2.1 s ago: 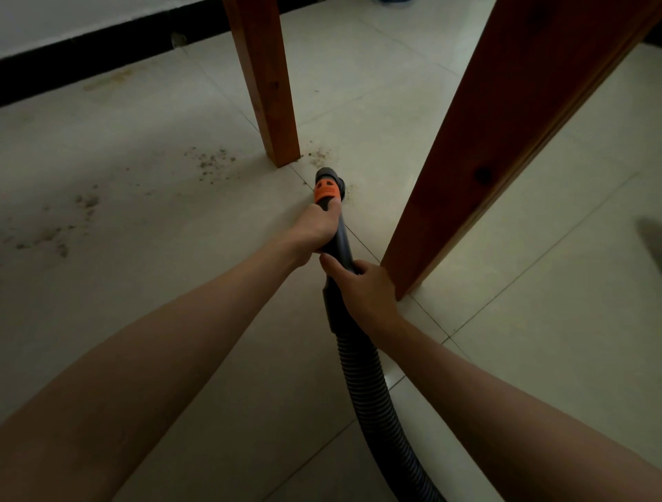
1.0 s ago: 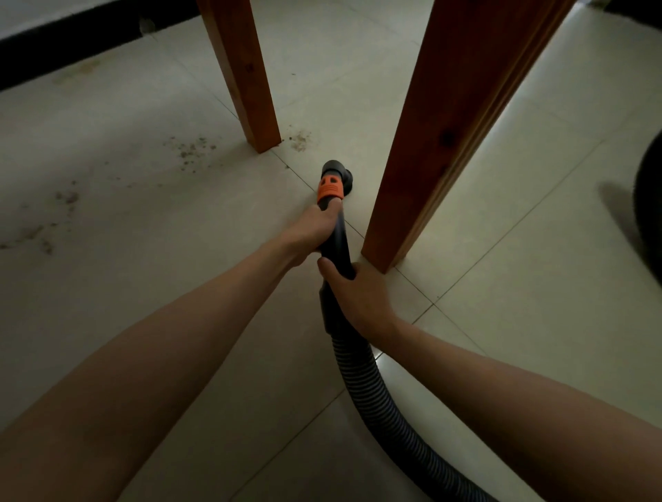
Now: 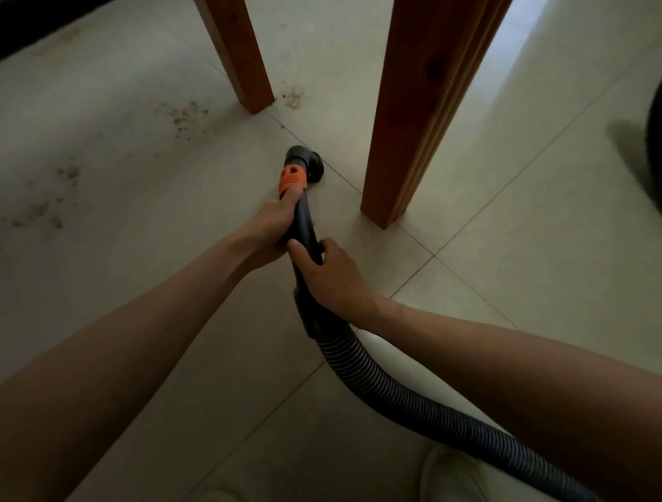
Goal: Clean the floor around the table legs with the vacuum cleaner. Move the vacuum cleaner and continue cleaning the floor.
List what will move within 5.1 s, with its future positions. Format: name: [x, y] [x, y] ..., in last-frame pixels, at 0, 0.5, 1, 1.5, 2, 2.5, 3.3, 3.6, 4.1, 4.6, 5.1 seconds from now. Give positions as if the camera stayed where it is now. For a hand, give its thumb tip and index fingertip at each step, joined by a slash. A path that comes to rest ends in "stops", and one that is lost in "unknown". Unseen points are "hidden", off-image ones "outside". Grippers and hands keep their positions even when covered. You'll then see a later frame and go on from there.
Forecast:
black vacuum hose wand with orange collar: [302, 226] [317, 263] [448, 361] outside hidden hidden hidden hidden hidden hidden hidden
left hand: [303, 184]/[312, 214] [320, 216]/[318, 243] [442, 301]/[434, 331] [508, 373]/[466, 409] unknown
right hand: [286, 238]/[301, 252] [312, 280]/[322, 312] [437, 390]/[437, 412] outside unknown

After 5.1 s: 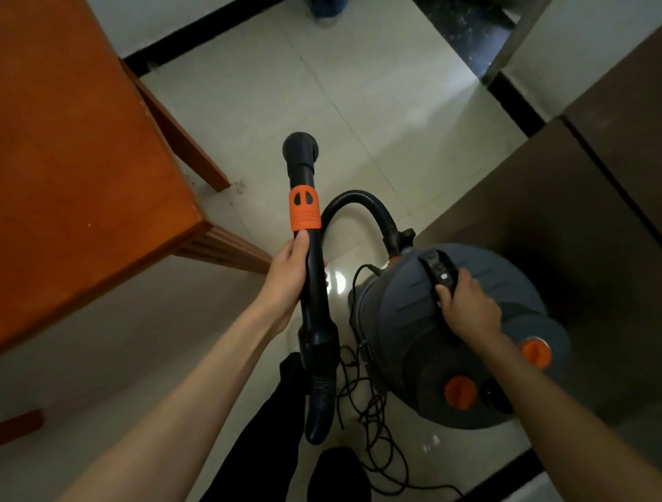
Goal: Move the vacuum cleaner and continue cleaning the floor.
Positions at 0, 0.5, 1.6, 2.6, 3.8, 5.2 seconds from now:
black vacuum hose wand with orange collar: [311, 259] [273, 161] [242, 43] outside outside [275, 26]
grey and steel canister vacuum cleaner: [455, 331] [400, 231] [372, 125] [334, 12] outside [282, 77]
left hand: [308, 230]/[322, 245] [264, 133]/[280, 142] [233, 21]/[252, 41] outside outside [257, 30]/[271, 35]
right hand: [439, 282]/[457, 275] [346, 156]/[364, 157] [330, 19]/[335, 9] outside outside [287, 23]/[291, 27]

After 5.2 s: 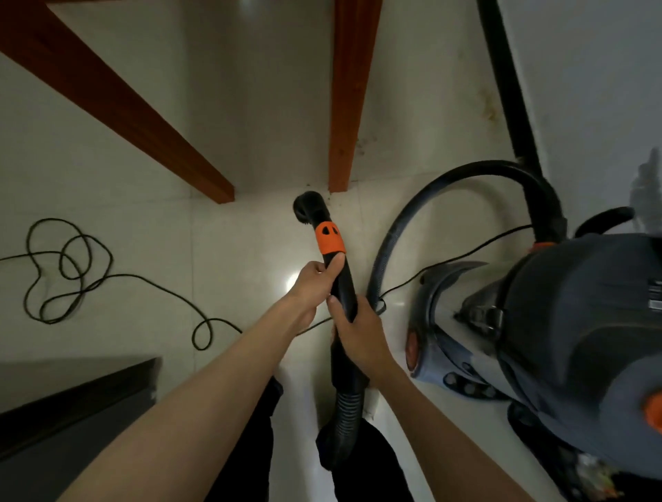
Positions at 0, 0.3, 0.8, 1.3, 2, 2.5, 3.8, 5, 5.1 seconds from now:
black vacuum hose wand with orange collar: [341, 282] [315, 262] [295, 252] [287, 250] [301, 231] [300, 231] [314, 241] [335, 241] [333, 243]
left hand: [342, 252]/[338, 272] [314, 240]/[318, 251] [302, 224]/[307, 241] [292, 223]/[296, 240] [304, 204]/[307, 220] [303, 205]/[306, 220] [314, 214]/[315, 225] [341, 215]/[338, 225] [340, 217]/[337, 227]
right hand: [328, 299]/[335, 306] [304, 270]/[314, 278] [282, 260]/[287, 258] [281, 253]/[280, 258] [295, 233]/[294, 238] [294, 234]/[293, 240] [309, 245]/[309, 253] [327, 247]/[327, 252] [327, 249]/[326, 255]

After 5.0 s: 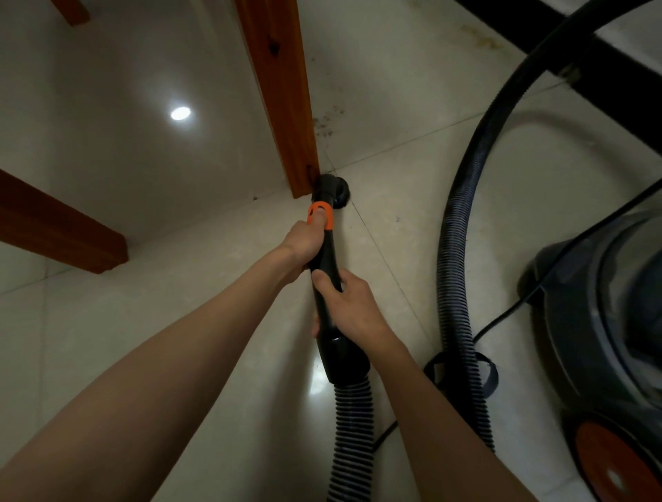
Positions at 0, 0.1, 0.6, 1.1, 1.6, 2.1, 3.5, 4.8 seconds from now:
black vacuum hose wand with orange collar: [326, 261] [324, 265] [337, 292] [394, 288] [451, 291] [433, 297] [439, 310] [329, 374]
left hand: [322, 207]/[325, 235] [321, 209]/[323, 239] [344, 232]/[341, 261] [411, 228]/[402, 264] [484, 227]/[465, 262] [459, 232]/[436, 255] [477, 255]/[460, 288] [347, 293]/[339, 339]
right hand: [312, 273]/[315, 288] [311, 277]/[314, 293] [325, 303]/[321, 318] [381, 292]/[374, 303] [442, 290]/[430, 302] [432, 296]/[417, 315] [443, 308]/[413, 320] [317, 376]/[292, 419]

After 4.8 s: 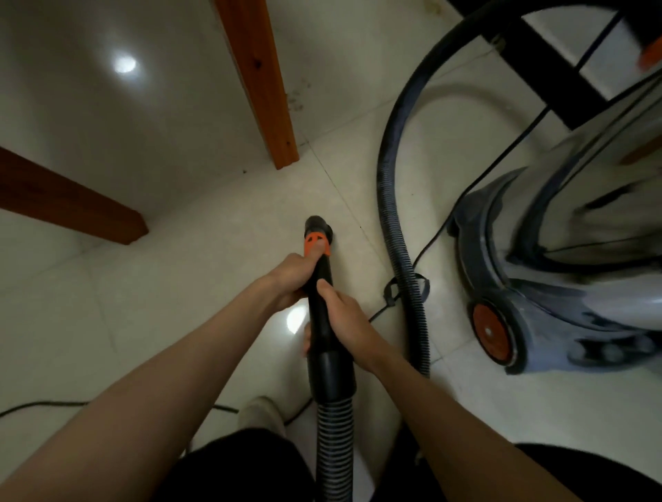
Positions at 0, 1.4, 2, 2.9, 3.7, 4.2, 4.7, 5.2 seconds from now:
black vacuum hose wand with orange collar: [320, 285] hidden hidden hidden hidden hidden hidden outside

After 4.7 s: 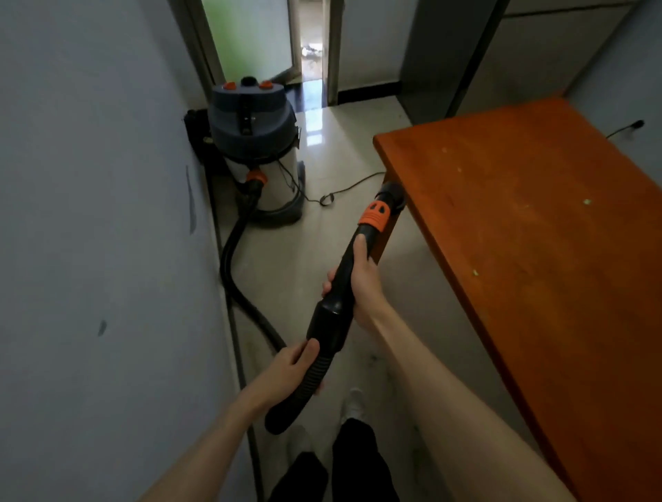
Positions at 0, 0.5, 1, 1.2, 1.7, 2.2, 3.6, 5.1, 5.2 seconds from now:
black vacuum hose wand with orange collar: [354, 259] [372, 354] [374, 377] [362, 375] [333, 357] [350, 344] [347, 328] [374, 327] [379, 328]
left hand: [325, 342]/[322, 366] [377, 462]/[358, 432] [374, 461]/[369, 443] [360, 455]/[354, 436] [343, 416]/[342, 404] [342, 330]/[350, 336] [346, 307]/[348, 313] [377, 305]/[376, 313] [382, 307]/[383, 317]
right hand: [351, 238]/[338, 260] [372, 333]/[364, 369] [374, 359]/[368, 382] [362, 363]/[357, 385] [330, 356]/[331, 366] [347, 345]/[345, 348] [344, 333]/[345, 343] [372, 330]/[368, 336] [377, 330]/[372, 338]

